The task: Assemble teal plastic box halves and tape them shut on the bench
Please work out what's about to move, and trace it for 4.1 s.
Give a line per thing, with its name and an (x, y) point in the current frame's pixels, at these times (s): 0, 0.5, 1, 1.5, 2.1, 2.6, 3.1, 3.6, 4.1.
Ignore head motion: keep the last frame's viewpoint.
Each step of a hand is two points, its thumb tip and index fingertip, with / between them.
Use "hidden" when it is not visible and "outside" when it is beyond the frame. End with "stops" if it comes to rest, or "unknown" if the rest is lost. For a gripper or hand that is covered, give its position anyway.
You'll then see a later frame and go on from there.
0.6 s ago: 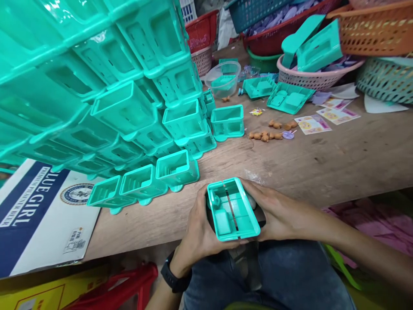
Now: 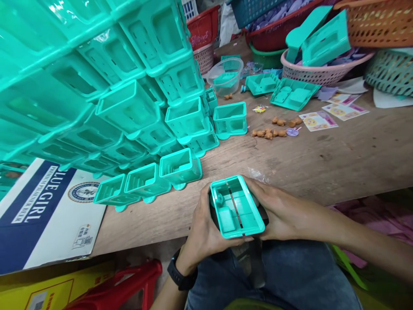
teal plastic box of two joined halves: (236, 208) (236, 208) (236, 207) (236, 207) (236, 210) (237, 213) (231, 214) (231, 211) (230, 211)
left hand: (255, 239)/(219, 182) (255, 236)/(218, 182) (255, 236)/(218, 182) (256, 241)/(217, 182) (255, 246)/(215, 180) (255, 251)/(213, 181) (240, 254)/(220, 176) (257, 260)/(206, 190) (248, 235)/(212, 194)
right hand: (248, 233)/(224, 179) (246, 234)/(226, 187) (248, 234)/(227, 183) (246, 235)/(227, 188) (240, 235)/(225, 192) (239, 233)/(227, 189) (236, 239)/(239, 186) (238, 232)/(243, 187) (243, 229)/(242, 186)

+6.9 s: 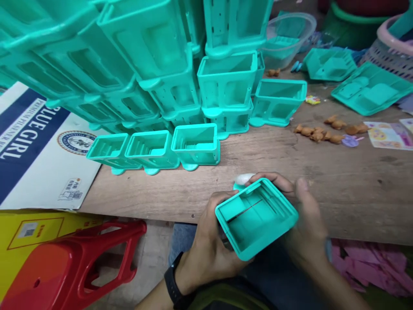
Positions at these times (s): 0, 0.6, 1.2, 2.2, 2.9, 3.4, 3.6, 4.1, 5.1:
teal plastic box of two joined halves: (256, 218) (255, 219) (250, 228) (239, 214) (234, 213) (219, 215) (212, 224) (220, 217) (237, 236)
left hand: (256, 244)/(237, 196) (263, 240)/(245, 197) (247, 248)/(226, 202) (235, 232)/(218, 208) (232, 229)/(217, 206) (252, 240)/(199, 174) (257, 247)/(210, 181) (250, 237)/(218, 184) (264, 257)/(212, 214)
right hand: (304, 172)/(253, 184) (301, 172)/(259, 185) (301, 190)/(272, 171) (267, 224)/(254, 228) (257, 241)/(232, 239) (281, 184)/(276, 161) (210, 219)/(205, 178) (217, 205)/(219, 185) (299, 174)/(258, 173)

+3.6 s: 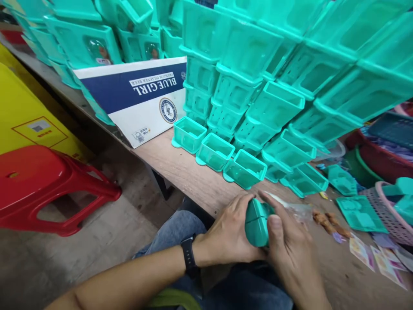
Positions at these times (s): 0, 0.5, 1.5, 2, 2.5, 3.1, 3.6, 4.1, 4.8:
teal plastic box of two joined halves: (258, 222) (261, 223) (257, 236) (268, 252) (283, 255) (275, 243) (256, 218) (274, 200) (271, 192)
left hand: (271, 256)/(262, 198) (265, 248)/(260, 203) (261, 271)/(252, 218) (263, 285)/(255, 228) (295, 292)/(302, 239) (274, 267)/(274, 234) (274, 209)/(251, 193) (269, 213)/(285, 206) (273, 196)/(285, 198)
right hand: (269, 217)/(258, 194) (271, 213)/(255, 204) (325, 225)/(291, 213) (355, 245)/(292, 215) (345, 265)/(295, 218) (314, 232)/(269, 213) (263, 258)/(279, 232) (297, 191)/(289, 190) (363, 224)/(369, 228)

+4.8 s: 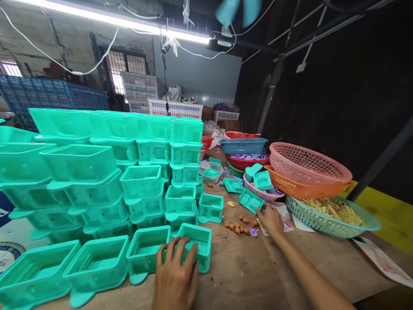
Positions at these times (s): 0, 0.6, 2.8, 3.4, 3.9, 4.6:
teal box half with raised inner block: (251, 201) (256, 212) (254, 306) (247, 298) (246, 291) (248, 297)
teal box half with inner ribs: hidden hidden outside (270, 294) (258, 289) (260, 301)
left hand: (188, 258)/(198, 248) (226, 281)/(238, 264) outside/(244, 259) outside/(236, 257) outside/(233, 253) outside/(243, 267)
right hand: (256, 208)/(260, 207) (264, 218)/(271, 228) outside (288, 255)/(273, 239) outside/(253, 255) outside/(247, 267)

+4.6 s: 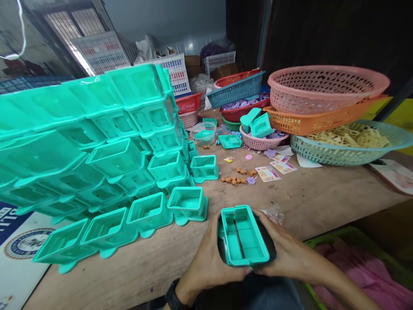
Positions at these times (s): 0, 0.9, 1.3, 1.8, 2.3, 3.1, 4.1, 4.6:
teal box half with raised inner block: (232, 238) (230, 242) (230, 241) (230, 241) (230, 241) (230, 243) (230, 240) (223, 244)
teal box half with inner ribs: (254, 234) (251, 240) (252, 241) (252, 240) (252, 241) (252, 241) (252, 238) (247, 242)
left hand: (250, 273)/(234, 213) (253, 271)/(227, 215) (253, 270)/(229, 213) (255, 272)/(227, 212) (254, 275)/(223, 212) (255, 272)/(228, 215) (259, 273)/(231, 214) unknown
right hand: (254, 269)/(242, 211) (253, 277)/(240, 211) (248, 276)/(245, 206) (250, 274)/(244, 205) (247, 268)/(243, 201) (246, 278)/(235, 210) (251, 270)/(236, 211) unknown

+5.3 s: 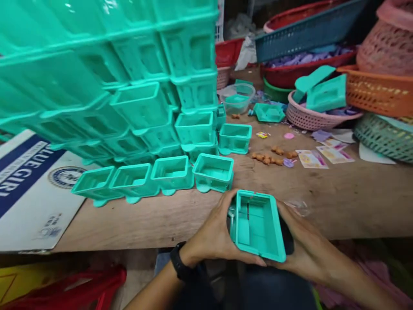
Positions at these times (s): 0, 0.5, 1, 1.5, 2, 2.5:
teal box half with inner ribs: (267, 227) (266, 233) (267, 231) (266, 232) (264, 236) (265, 232)
left hand: (274, 275)/(248, 193) (268, 266)/(243, 194) (269, 266)/(242, 192) (262, 269)/(241, 190) stops
right hand: (261, 249)/(264, 198) (260, 253)/(257, 199) (256, 252)/(252, 199) (257, 247)/(262, 196) stops

